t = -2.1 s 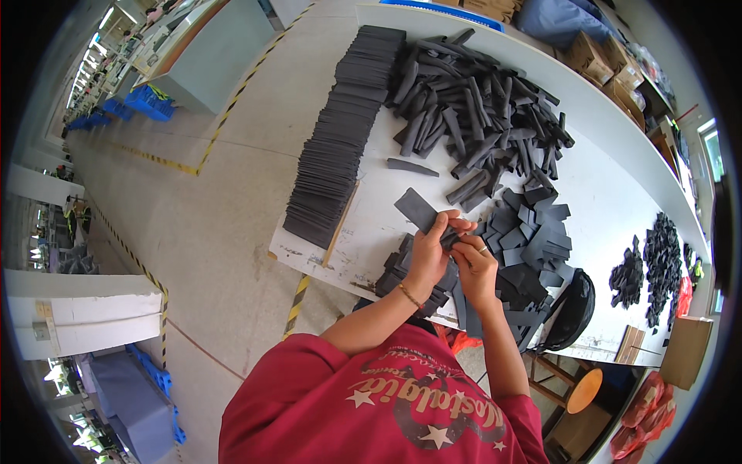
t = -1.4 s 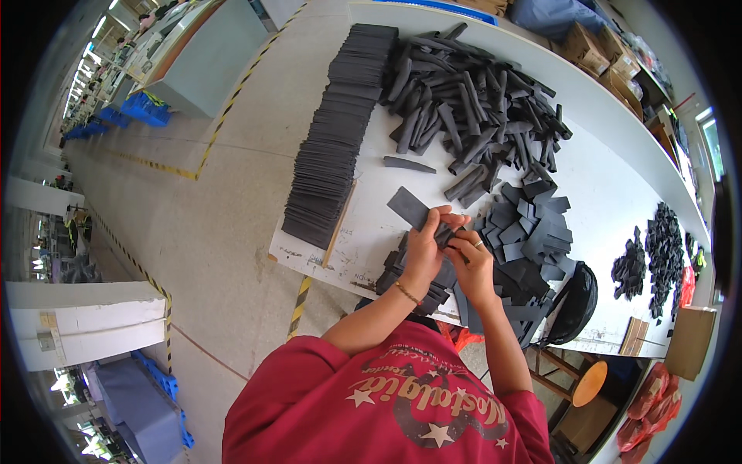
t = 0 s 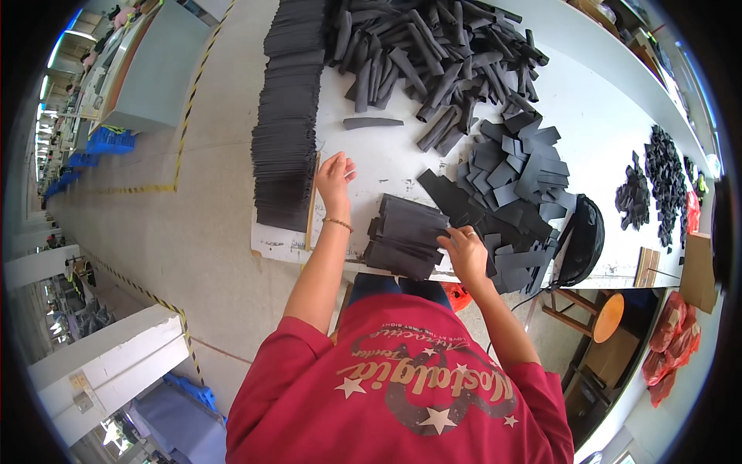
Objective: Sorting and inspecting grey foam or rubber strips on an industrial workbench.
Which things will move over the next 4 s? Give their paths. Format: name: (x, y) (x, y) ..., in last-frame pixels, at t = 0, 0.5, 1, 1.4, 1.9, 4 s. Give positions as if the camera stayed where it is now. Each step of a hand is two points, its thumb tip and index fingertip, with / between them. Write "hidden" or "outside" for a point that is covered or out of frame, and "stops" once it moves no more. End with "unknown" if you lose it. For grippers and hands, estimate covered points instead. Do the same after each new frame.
grey fabric sleeve: (372, 122) (360, 121) (396, 149) (390, 164) (399, 166) (385, 185)
flat dark grey insert strip: hidden hidden (545, 165) (480, 187) (441, 211) (429, 213)
left hand: (341, 154)/(344, 154) (354, 119)/(355, 125) (380, 155)/(392, 152) (391, 168)/(395, 163) (398, 169)/(405, 167) (412, 180)/(434, 181)
right hand: (446, 237)/(453, 233) (522, 193)/(525, 194) (542, 181)/(542, 176) (479, 205)/(493, 197) (447, 227)/(451, 205) (428, 226)/(434, 213)

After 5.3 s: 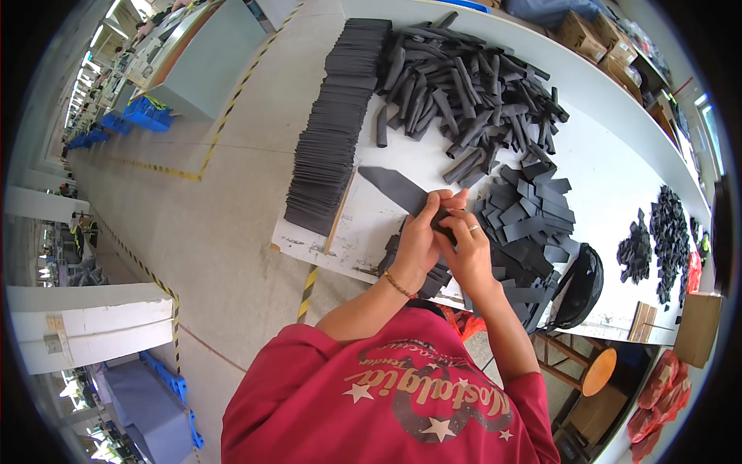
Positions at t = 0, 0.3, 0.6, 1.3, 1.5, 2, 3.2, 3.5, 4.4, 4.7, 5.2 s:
grey fabric sleeve: (405, 193) (416, 205) (418, 199) (414, 201) (413, 201) (409, 200) (429, 199) (440, 202) (432, 244) stops
grey fabric sleeve: (381, 126) (381, 126) (381, 126) (381, 126) (381, 126) (381, 126) (381, 126) (381, 126) (381, 126) (382, 127) (382, 144)
left hand: (431, 197)/(450, 198) (415, 179)/(434, 177) (427, 187)/(446, 186) (428, 193)/(445, 191) (427, 192)/(445, 190) (419, 188)/(439, 183) (422, 180)/(442, 179) (421, 195)/(420, 192) (394, 218)/(388, 218) (378, 132)/(369, 135) (380, 147)/(381, 150)
right hand: (442, 237)/(449, 228) (458, 248)/(463, 239) (459, 239)/(463, 234) (454, 236)/(457, 232) (453, 234)/(456, 231) (448, 230)/(451, 225) (453, 233)/(456, 227) (478, 227)/(472, 216) (455, 260)/(464, 257) (506, 249)/(509, 247) (516, 243)/(513, 230)

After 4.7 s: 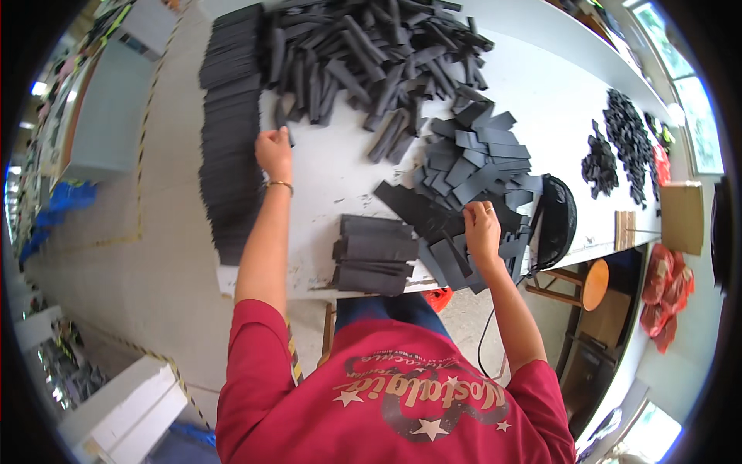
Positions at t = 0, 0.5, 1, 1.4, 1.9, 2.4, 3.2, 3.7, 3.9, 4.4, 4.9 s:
grey fabric sleeve: (283, 123) (291, 140) (348, 181) (367, 197) (358, 196) (366, 201) (361, 202) (371, 201) (356, 208) (349, 207) (354, 205)
flat dark grey insert strip: hidden (462, 178) (444, 210) (417, 235) (416, 231) (413, 223) (413, 222) (420, 226) hidden hidden hidden
left hand: (282, 130)/(274, 137) (291, 144)/(292, 145) (349, 186)/(357, 177) (373, 204)/(378, 187) (360, 189)/(366, 185) (368, 192)/(375, 190) (375, 200)/(374, 195) (389, 205)/(385, 195) (384, 201)/(388, 192) (369, 197)/(390, 193) (359, 193)/(384, 185)
right hand: (465, 212)/(467, 209) (473, 198)/(466, 185) (437, 220)/(451, 216) (420, 259)/(439, 246) (425, 251)/(428, 216) (431, 236)/(424, 218) (425, 239)/(422, 218) (429, 241)/(420, 216) (402, 244)/(409, 214) (399, 251)/(407, 240) (405, 239)/(408, 234)

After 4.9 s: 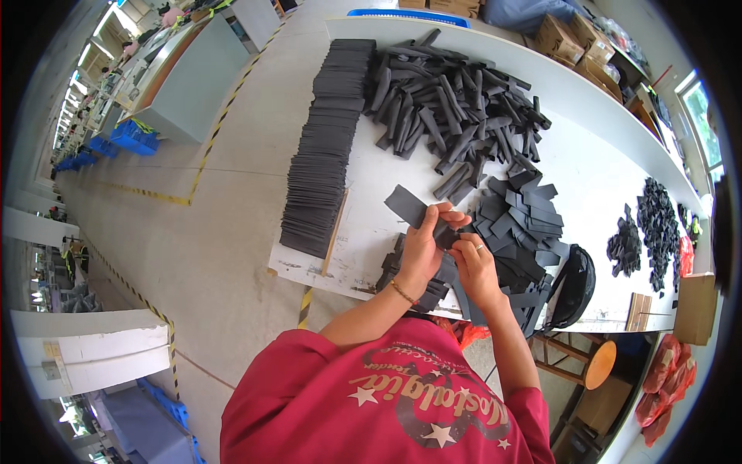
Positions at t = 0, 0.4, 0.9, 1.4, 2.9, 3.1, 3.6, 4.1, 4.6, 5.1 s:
grey fabric sleeve: (422, 216) (418, 217) (413, 213) (420, 232) (425, 263) (425, 263) (425, 263) (425, 263) hidden hidden
grey fabric sleeve: (452, 181) (452, 181) (452, 181) (452, 181) (455, 186) (447, 183) (428, 199) (429, 207) (435, 206) (419, 204)
flat dark grey insert strip: hidden hidden hidden hidden hidden (528, 211) (476, 235) (454, 236) hidden hidden
left hand: (430, 205)/(448, 206) (427, 209)/(444, 209) (410, 196)/(431, 192) (398, 201)/(407, 201) (443, 191)/(439, 190) (442, 190)/(437, 189) (427, 197)/(428, 204) (429, 203)/(436, 208) (441, 208)/(442, 205) (441, 208)/(455, 212)
right hand: (453, 251)/(457, 246) (447, 247)/(449, 244) (447, 235)/(449, 239) (451, 241)/(457, 243) (531, 214)/(531, 209) (534, 218)/(534, 215) (476, 244)/(488, 233) (458, 252)/(462, 232) (455, 239)/(464, 221) (443, 246)/(451, 233)

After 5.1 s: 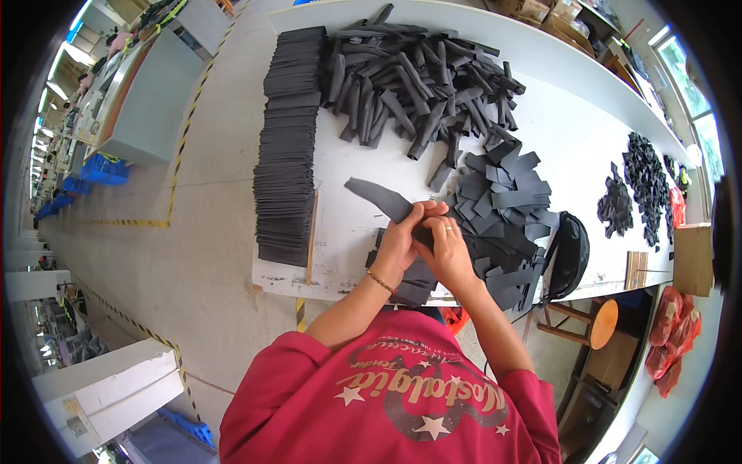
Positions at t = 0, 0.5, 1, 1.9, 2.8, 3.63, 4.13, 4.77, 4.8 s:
grey fabric sleeve: (392, 205) (397, 215) (397, 206) (389, 198) (408, 211) (412, 217) (416, 206) (438, 242) (438, 244)
left hand: (417, 203)/(433, 205) (407, 199)/(421, 195) (403, 194)/(419, 190) (390, 181)/(408, 173) (381, 192)/(382, 190) (386, 197)/(386, 192) (378, 190)/(378, 192) (426, 223)/(426, 227) (426, 225)/(426, 229)
right hand: (425, 243)/(431, 229) (437, 249)/(441, 238) (434, 235)/(436, 229) (425, 211)/(428, 215) (429, 224)/(431, 222) (445, 225)/(446, 226) (446, 235)/(445, 224) (441, 217)/(435, 215) (441, 219)/(437, 218)

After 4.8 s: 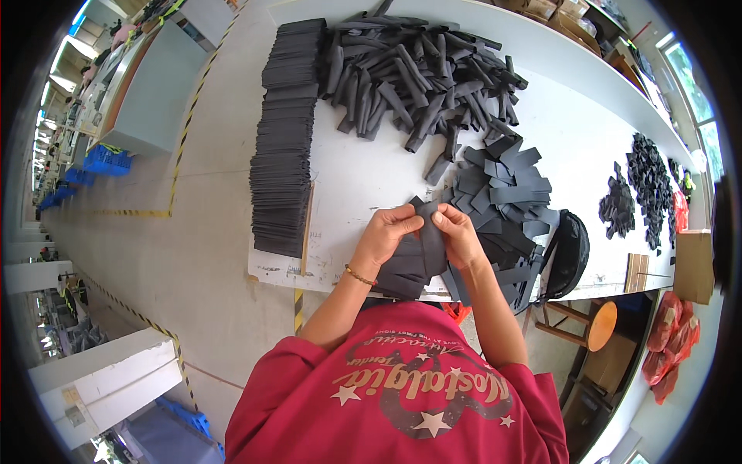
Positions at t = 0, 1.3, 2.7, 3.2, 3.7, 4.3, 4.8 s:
grey fabric sleeve: (431, 237) (416, 229) (398, 186) (390, 197) (379, 196) stops
grey fabric sleeve: (438, 168) (438, 168) (438, 168) (438, 168) (433, 181) (409, 181) (410, 179)
left hand: (420, 217)/(420, 222) (413, 225)/(414, 228) (379, 195)/(379, 188) (375, 196)/(374, 191) (421, 183)/(423, 190) (398, 178)/(408, 188) (399, 184)/(403, 174)
right hand: (435, 212)/(431, 211) (436, 219)/(432, 217) (425, 194)/(424, 188) (404, 198)/(417, 203) (431, 199)/(435, 197) (504, 165)/(501, 159) (508, 176)/(505, 169)

